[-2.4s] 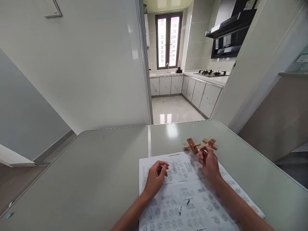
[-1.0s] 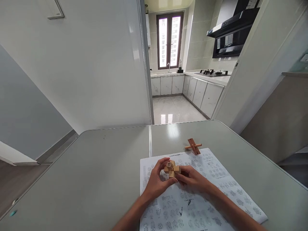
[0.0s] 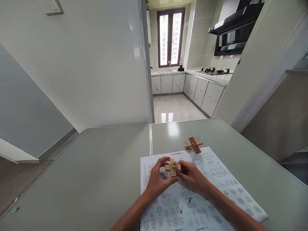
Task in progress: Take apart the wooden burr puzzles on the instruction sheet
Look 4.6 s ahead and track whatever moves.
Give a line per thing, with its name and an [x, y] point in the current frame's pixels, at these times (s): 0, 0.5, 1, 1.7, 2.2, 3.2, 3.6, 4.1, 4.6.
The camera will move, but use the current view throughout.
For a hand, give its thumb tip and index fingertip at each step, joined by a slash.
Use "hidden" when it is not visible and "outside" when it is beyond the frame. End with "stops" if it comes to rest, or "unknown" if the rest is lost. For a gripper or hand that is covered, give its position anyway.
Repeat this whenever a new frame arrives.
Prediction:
light wooden burr puzzle: [173, 168] [173, 168] [174, 167] [177, 160] [176, 161] [176, 166] [179, 172] [171, 165] [164, 163]
light notched wooden stick: hidden hidden hidden [161, 161] [159, 165] [155, 158] [155, 158] hidden hidden
light wooden key stick: hidden hidden hidden hidden hidden hidden hidden [171, 171] [175, 159]
left hand: [180, 179]/[171, 159] [180, 178]/[172, 161] [181, 181]/[173, 162] [165, 166]/[160, 155] [166, 168]/[163, 155] [171, 168]/[173, 168] [175, 172]/[179, 171] [170, 166]/[171, 166] [165, 165]/[162, 166]
right hand: [174, 172]/[179, 174] [176, 173]/[173, 165] [176, 169]/[172, 166] [179, 163]/[177, 164] [178, 163]/[176, 165] [177, 172]/[177, 176] [187, 179]/[187, 188] [177, 179]/[175, 180] [177, 162]/[179, 167]

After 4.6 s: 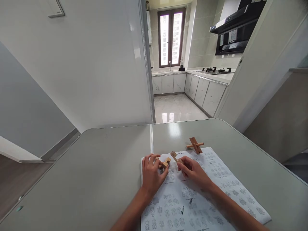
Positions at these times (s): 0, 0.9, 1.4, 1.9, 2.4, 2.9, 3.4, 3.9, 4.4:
light wooden burr puzzle: [165, 164] [168, 167] [168, 168] [162, 164] [153, 159] [148, 160] stops
light wooden key stick: [176, 159] [175, 166] hidden hidden hidden hidden hidden hidden hidden
brown slotted puzzle slat: [195, 146] [195, 146] [195, 146] [195, 146] [195, 144] [186, 145] [171, 166] stops
left hand: [166, 166]/[163, 166] [172, 176]/[168, 158] [172, 178]/[172, 159] [166, 167]/[161, 157] [158, 160]/[154, 150] [167, 168]/[167, 158] [179, 181]/[171, 155] [181, 184]/[170, 158] [180, 183]/[170, 158]
right hand: [178, 162]/[180, 168] [177, 171]/[179, 171] [178, 176]/[171, 169] [180, 162]/[179, 161] [189, 151]/[193, 142] [188, 153]/[187, 150] [182, 165]/[179, 170] [179, 164]/[175, 165] [178, 163]/[175, 165]

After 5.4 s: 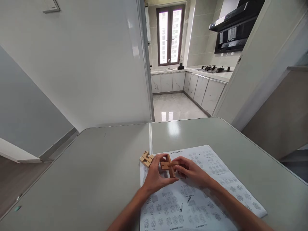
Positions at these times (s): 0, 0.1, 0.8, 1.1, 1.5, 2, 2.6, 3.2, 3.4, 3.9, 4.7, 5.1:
brown slotted puzzle slat: [168, 166] [170, 165] [170, 167] [169, 167] [169, 167] [169, 166] [169, 167] [173, 171] [173, 171] [167, 165] [169, 171] [176, 168]
brown notched puzzle slat: hidden hidden hidden hidden hidden hidden hidden hidden hidden [166, 161] [167, 161] [170, 170]
left hand: [178, 181]/[169, 157] [179, 182]/[169, 156] [179, 181]/[171, 158] [179, 181]/[171, 158] [179, 181]/[170, 158] [178, 179]/[170, 157] [178, 178]/[170, 156] [179, 181]/[172, 157] [179, 180]/[172, 157] [174, 171]/[163, 151] [175, 173]/[167, 154] [179, 182]/[177, 162]
right hand: [176, 166]/[172, 165] [175, 167]/[171, 167] [177, 166]/[175, 169] [176, 165]/[175, 168] [177, 166]/[174, 168] [177, 165]/[174, 167] [178, 166]/[175, 168] [178, 175]/[169, 158] [177, 173]/[172, 157] [177, 171]/[175, 155] [177, 171]/[176, 174] [182, 162]/[182, 169]

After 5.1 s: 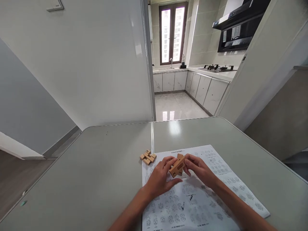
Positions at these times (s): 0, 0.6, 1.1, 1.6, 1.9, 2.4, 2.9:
brown slotted puzzle slat: [178, 167] [181, 174] [180, 170] [182, 174] [194, 171] [188, 163] [187, 166]
brown notched puzzle slat: [172, 169] [176, 168] [175, 166] [176, 168] [174, 163] [170, 163] [171, 163]
left hand: [180, 181]/[178, 161] [171, 170]/[177, 161] [169, 168]/[175, 162] [171, 170]/[176, 165] [171, 167]/[173, 166] [169, 166]/[169, 159] [170, 168]/[169, 164]
right hand: [184, 161]/[184, 168] [190, 168]/[191, 172] [188, 165]/[187, 170] [190, 167]/[189, 173] [193, 161]/[197, 168] [187, 153]/[194, 162] [186, 155]/[187, 160]

